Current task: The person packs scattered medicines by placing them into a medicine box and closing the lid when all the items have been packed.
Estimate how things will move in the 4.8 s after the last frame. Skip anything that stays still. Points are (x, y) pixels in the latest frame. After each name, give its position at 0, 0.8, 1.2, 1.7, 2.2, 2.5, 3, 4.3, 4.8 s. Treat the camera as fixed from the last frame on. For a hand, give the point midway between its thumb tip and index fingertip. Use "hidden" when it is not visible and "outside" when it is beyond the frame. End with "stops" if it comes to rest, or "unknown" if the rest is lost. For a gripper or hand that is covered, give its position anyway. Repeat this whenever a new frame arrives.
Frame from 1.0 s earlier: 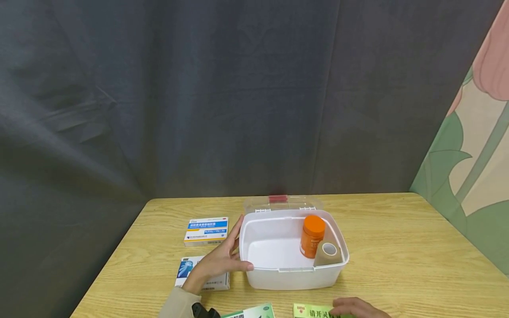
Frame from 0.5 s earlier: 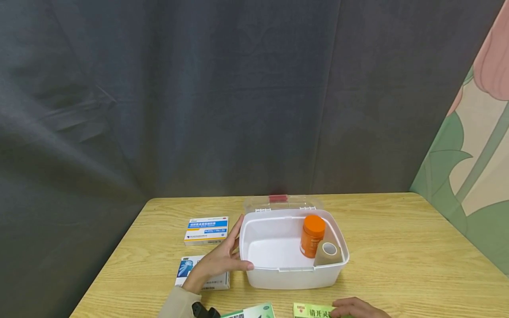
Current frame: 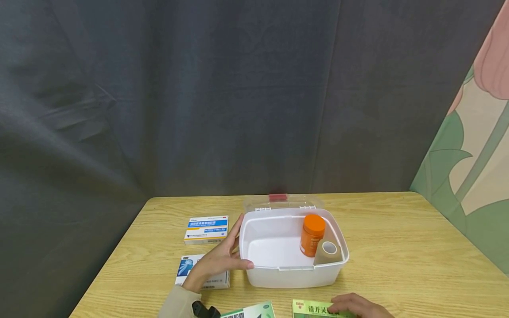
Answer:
yellow-green medicine carton: (321, 312) (320, 310) (320, 310) (324, 309) (328, 307) (331, 305) (331, 296) (309, 260) (305, 255)
right hand: outside (341, 316) (341, 315) (342, 314) (345, 312) (348, 309) (349, 300) (329, 270) (324, 266)

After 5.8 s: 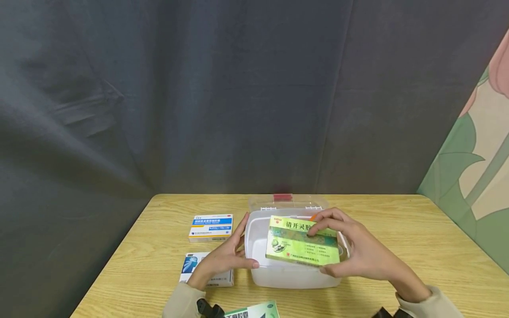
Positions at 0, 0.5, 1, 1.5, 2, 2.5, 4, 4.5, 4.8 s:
yellow-green medicine carton: (303, 241) (299, 233) (294, 228) (291, 229) (285, 235) (278, 240) (278, 254) stops
right hand: (322, 254) (318, 244) (312, 240) (309, 238) (303, 241) (294, 245) (290, 261) (296, 262) (297, 262)

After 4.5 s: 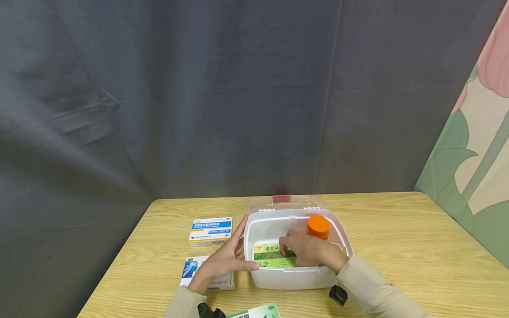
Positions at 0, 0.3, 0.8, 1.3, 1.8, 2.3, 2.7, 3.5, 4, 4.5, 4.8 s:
right hand: (296, 262) (297, 262) (297, 264) (284, 252) (286, 230) (311, 218) (329, 218) (342, 233) (341, 237) stops

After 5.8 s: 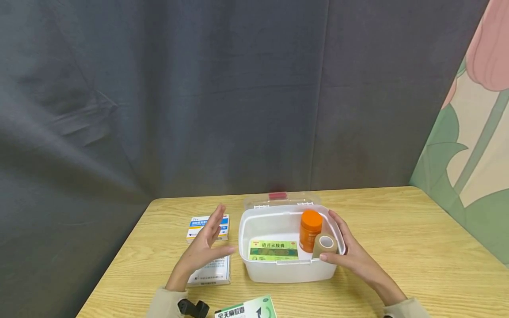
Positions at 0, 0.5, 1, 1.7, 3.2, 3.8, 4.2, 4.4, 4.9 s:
white and green medicine carton with circular arrow: (247, 311) (247, 311) (247, 311) (247, 311) (248, 312) (247, 311) (250, 308) (252, 304) (255, 284)
left hand: (233, 224) (219, 230) (216, 242) (217, 270) outside (242, 316) (241, 309) (242, 305) (245, 289)

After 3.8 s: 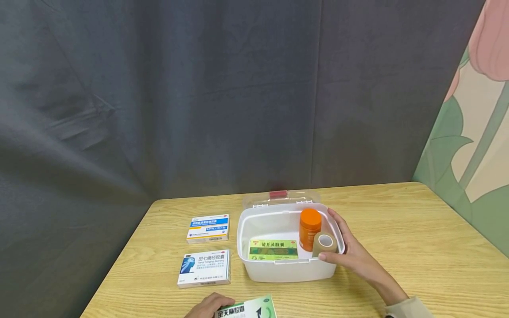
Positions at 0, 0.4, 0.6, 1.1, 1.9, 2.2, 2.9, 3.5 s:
white and green medicine carton with circular arrow: (246, 311) (248, 308) (249, 304) (251, 284) (257, 255) (258, 247) (264, 233) (272, 232)
left hand: (241, 317) (240, 309) (240, 306) (242, 289) (246, 263) (247, 255) (254, 239) (265, 235)

